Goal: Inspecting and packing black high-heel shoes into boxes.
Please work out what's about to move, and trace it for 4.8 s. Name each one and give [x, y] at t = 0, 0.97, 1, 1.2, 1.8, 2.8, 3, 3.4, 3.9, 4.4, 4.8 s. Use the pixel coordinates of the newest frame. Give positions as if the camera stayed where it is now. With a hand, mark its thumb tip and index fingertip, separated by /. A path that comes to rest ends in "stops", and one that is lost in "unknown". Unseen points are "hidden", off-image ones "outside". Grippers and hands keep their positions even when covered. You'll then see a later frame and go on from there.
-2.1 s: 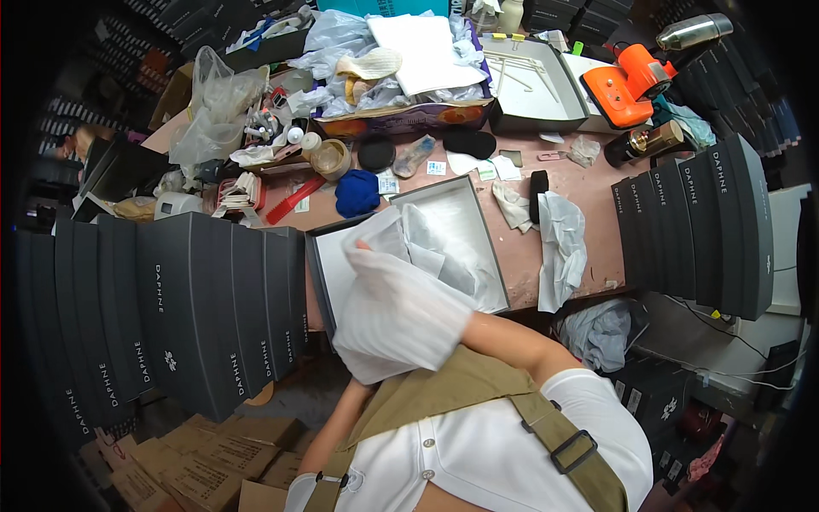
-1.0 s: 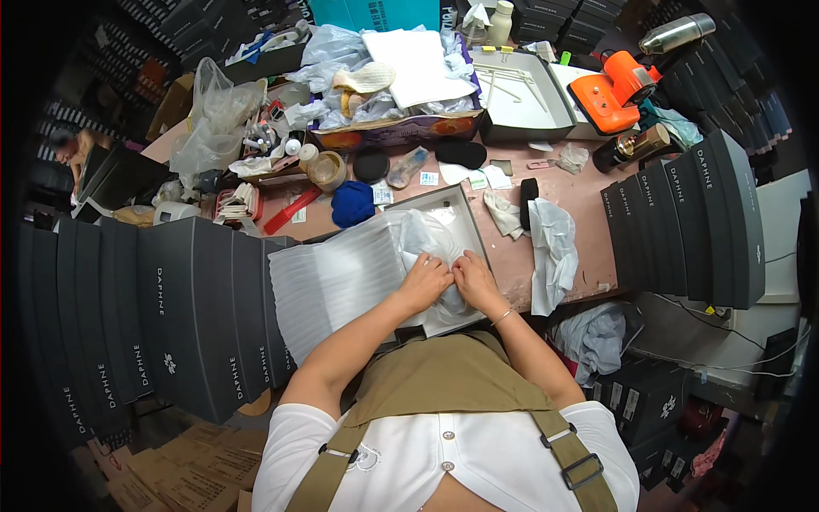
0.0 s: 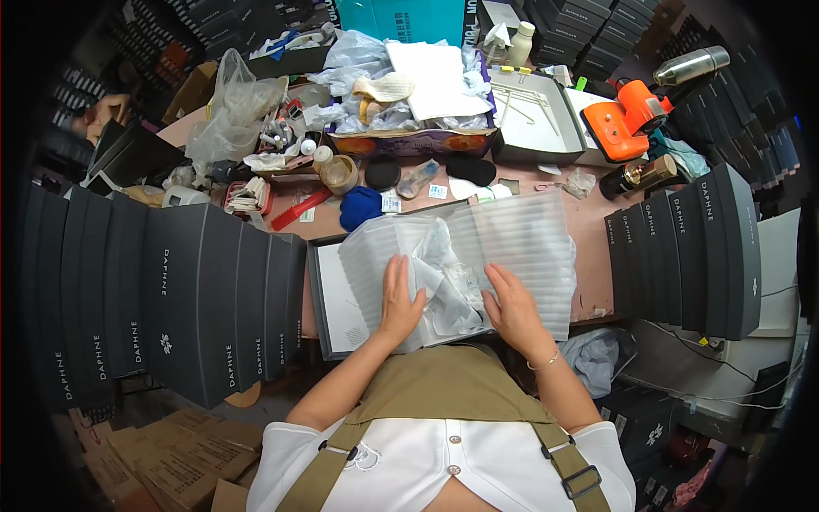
white shoe dust bag: [438, 275] [431, 256] [433, 255] [415, 248] [376, 275] [449, 265] stops
white shoe dust bag: [551, 274] [551, 274] [551, 274] [551, 274] [551, 274] [551, 274] [551, 274] [553, 273] [473, 258] [413, 317] [348, 254]
black high-heel shoe: hidden hidden hidden hidden [431, 271] [466, 255] [439, 265] [425, 260] [431, 256] stops
black high-heel shoe: hidden hidden hidden hidden hidden hidden hidden hidden hidden [479, 280] [456, 229]
white shoe support stick: hidden hidden hidden hidden hidden [484, 269] [453, 276] [463, 269] [477, 260] [492, 251] [533, 245]
crumpled white tissue wad: hidden hidden hidden hidden hidden [447, 231] [445, 250] hidden hidden hidden hidden
left hand: [421, 290]/[407, 258] [415, 277]/[394, 253] [416, 279]/[393, 252] [408, 261]/[377, 236] [309, 254]/[336, 240] [438, 262]/[454, 255] [430, 275]/[431, 255] [440, 277]/[412, 243] [455, 289]/[471, 291] [372, 329]/[370, 296] [370, 305]/[354, 276]
right hand: [487, 296]/[488, 268] [439, 286]/[451, 255] [433, 288]/[444, 258] [436, 289]/[427, 255] [482, 267]/[483, 242] [499, 307]/[509, 274] [459, 300]/[466, 289] [560, 277]/[569, 274] [450, 312]/[452, 303] [472, 283]/[469, 265] [513, 258]/[508, 245]

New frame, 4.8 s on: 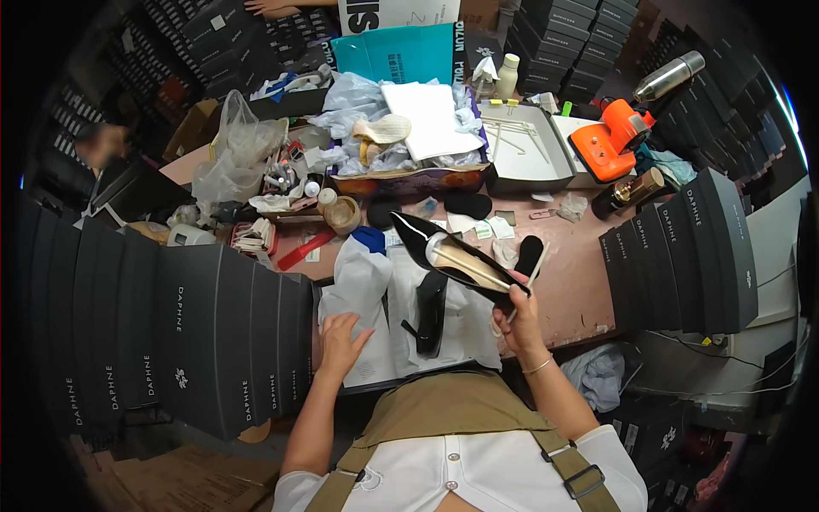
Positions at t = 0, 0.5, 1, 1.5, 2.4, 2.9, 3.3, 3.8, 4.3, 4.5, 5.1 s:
black high-heel shoe: [458, 262] [425, 307] [421, 317] [433, 345] [422, 342] [413, 350] [412, 345] [411, 343] [405, 343] [396, 339] [416, 354]
white shoe support stick: [532, 271] [427, 321] hidden hidden hidden hidden hidden hidden hidden hidden hidden
white shoe support stick: [471, 270] [441, 329] hidden hidden hidden hidden hidden hidden hidden hidden hidden
crumpled white tissue wad: [438, 247] [425, 269] [413, 289] [415, 321] [411, 323] [423, 261] stops
white toe shaper insert: hidden hidden hidden hidden hidden hidden [399, 327] [425, 344] hidden hidden hidden
left hand: [380, 339]/[363, 312] [403, 291]/[426, 293] [381, 295]/[431, 294] [393, 323]/[433, 319] [385, 325]/[414, 317] [375, 330]/[410, 323] [375, 327]/[412, 326] [377, 324]/[413, 320] [370, 325]/[398, 315] [359, 313]/[391, 307] [381, 294]/[396, 296]
right hand: [514, 285]/[508, 273] [438, 335]/[445, 333] [436, 294]/[437, 269] [425, 323]/[429, 319] [425, 334]/[429, 328] [403, 338]/[401, 331] [429, 331]/[423, 325] [444, 360]/[444, 358] [377, 335]/[375, 326] [368, 328]/[373, 321] [421, 357]/[411, 341]

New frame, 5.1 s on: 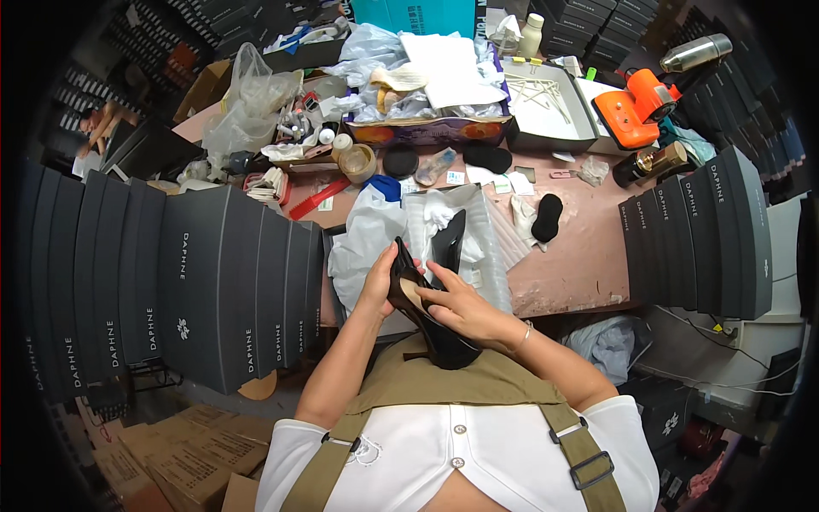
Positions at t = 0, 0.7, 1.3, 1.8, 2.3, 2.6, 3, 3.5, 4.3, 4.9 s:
black high-heel shoe: [426, 307] [444, 314] [436, 316] [445, 310] [439, 315] [440, 300] [409, 298] [425, 296] [422, 292] [413, 296]
white toe shaper insert: hidden hidden hidden hidden hidden hidden hidden [422, 295] [406, 273] [402, 276]
left hand: [392, 244]/[407, 246] [415, 247]/[425, 245] [403, 252]/[418, 253] [410, 240]/[423, 234] [395, 244]/[408, 241] [403, 276]/[429, 271] [377, 277]/[421, 275] [393, 271]/[432, 268] [383, 273]/[416, 265] [381, 280]/[420, 274]
right hand: [431, 309]/[421, 293] [422, 282]/[427, 288] [412, 287]/[421, 286] [441, 304]/[431, 286] [400, 291]/[398, 290] [417, 296]/[410, 289] [465, 198]/[457, 171] [417, 289]/[405, 278] [418, 283]/[419, 278] [450, 204]/[448, 201]

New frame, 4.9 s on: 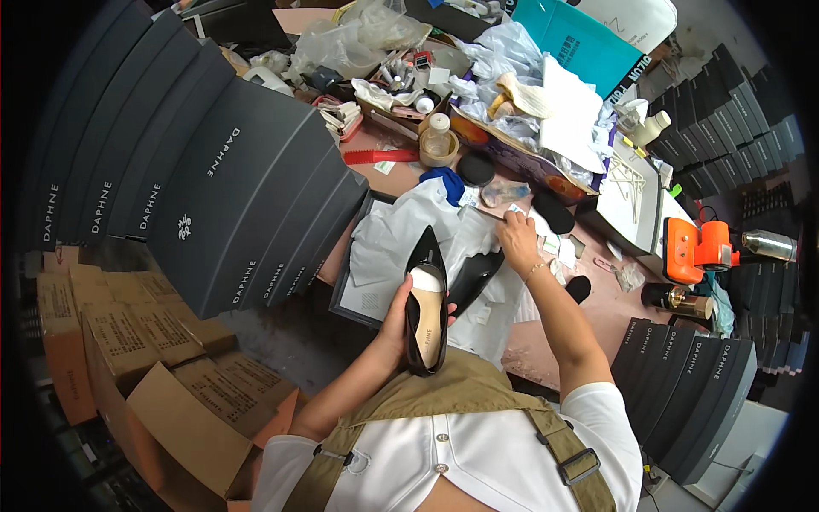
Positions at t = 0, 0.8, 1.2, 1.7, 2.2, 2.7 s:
black high-heel shoe: [426, 303] [425, 310] [423, 308] [424, 306] [440, 324] [433, 302]
crumpled white tissue wad: [477, 239] [477, 239] [477, 239] [477, 239] [477, 239] [460, 284]
left hand: [406, 273]/[442, 286] [410, 281]/[441, 299] [407, 281]/[439, 297] [405, 276]/[441, 291] [432, 284]/[451, 286] [411, 269]/[441, 280]
right hand: [500, 234]/[498, 229] [499, 242]/[500, 235] [493, 240]/[489, 227] [507, 244]/[509, 244] [432, 281]/[429, 239] [468, 287]/[469, 269]

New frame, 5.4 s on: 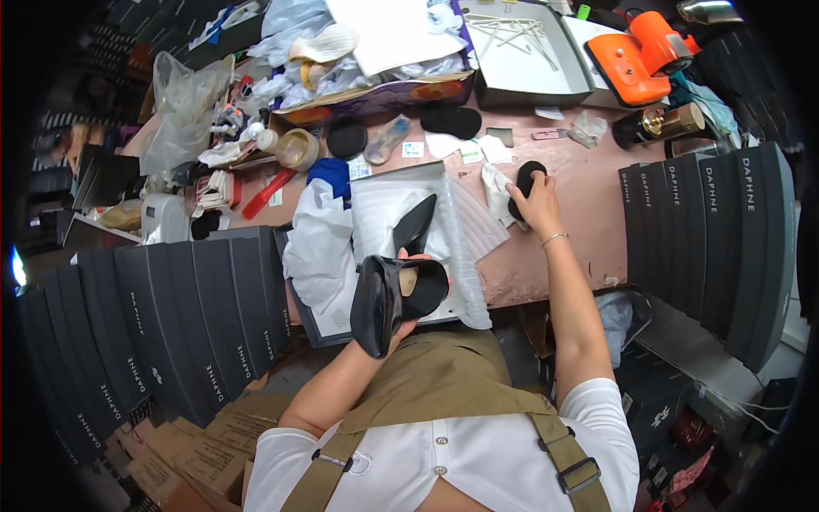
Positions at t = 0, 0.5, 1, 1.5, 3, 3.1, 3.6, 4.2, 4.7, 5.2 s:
black high-heel shoe: [413, 228] [413, 228] [413, 228] [408, 246] [340, 271] [344, 272] [361, 309] [393, 252] [373, 313] [374, 317]
black high-heel shoe: [394, 300] [416, 299] [340, 327] [295, 262] stops
black oval sponge pad: [526, 189] [462, 251] [378, 327] [411, 283] [415, 290] [380, 280] [437, 243] [505, 198] stops
crumpled white tissue wad: hidden hidden hidden hidden hidden hidden hidden [393, 216] [366, 277] [367, 286]
left hand: [390, 253]/[424, 259] [368, 257]/[387, 254] [331, 275]/[352, 274] [352, 307]/[378, 313] [336, 264]/[351, 251] [341, 267]/[355, 255] [350, 269]/[362, 265] [399, 275]/[434, 283] [330, 290]/[373, 279] [325, 291]/[367, 279]
right hand: [512, 188]/[535, 174] [395, 303]/[385, 280] [386, 333]/[372, 323] [412, 269]/[410, 260] [414, 321]/[402, 296] [398, 313]/[379, 292] [379, 322]/[366, 306] [403, 270]/[401, 219] [382, 309]/[366, 283] [374, 294]/[375, 288]

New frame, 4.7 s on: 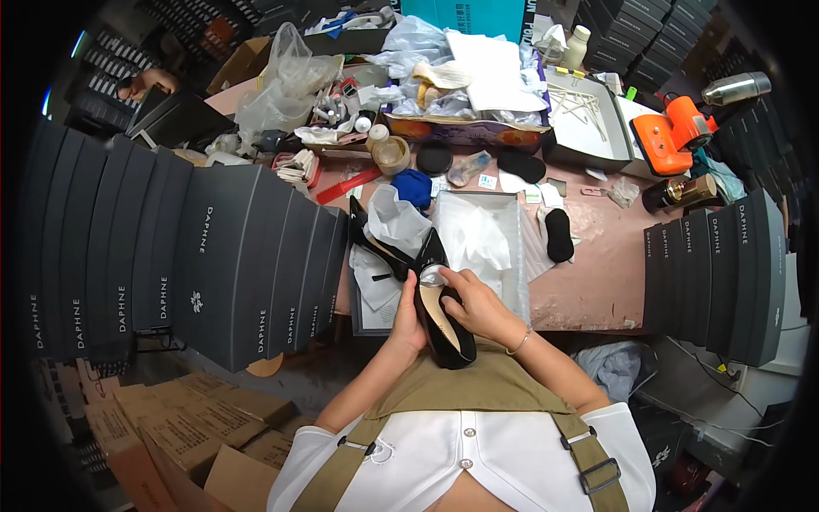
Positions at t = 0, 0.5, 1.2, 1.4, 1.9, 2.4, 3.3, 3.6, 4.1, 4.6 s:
black high-heel shoe: [440, 301] [438, 307] [425, 309] [429, 309] [440, 313] [457, 333] [444, 307] [436, 304] stops
crumpled white tissue wad: [433, 274] [428, 285] [488, 216] [488, 216] [488, 216] [488, 216] [488, 216] [488, 216] [488, 216] hidden
white toe shaper insert: hidden hidden [425, 289] [470, 256] [472, 248] [472, 248] [472, 248] [472, 248] [437, 307] [431, 285]
left hand: [407, 271]/[443, 274] [399, 273]/[436, 274] [387, 284]/[425, 282] [391, 281]/[430, 281] [402, 277]/[430, 283] [419, 278]/[428, 278] [421, 245]/[438, 245] [402, 253]/[438, 259] [396, 271]/[438, 277] [423, 294]/[430, 285]
right hand: [451, 298]/[443, 271] [442, 286]/[445, 281] [443, 302]/[443, 297] [456, 292]/[456, 269] [410, 295]/[420, 299] [443, 328]/[435, 320] [430, 282]/[439, 278] [477, 292]/[472, 279] [463, 307]/[466, 305] [490, 218]/[488, 212]

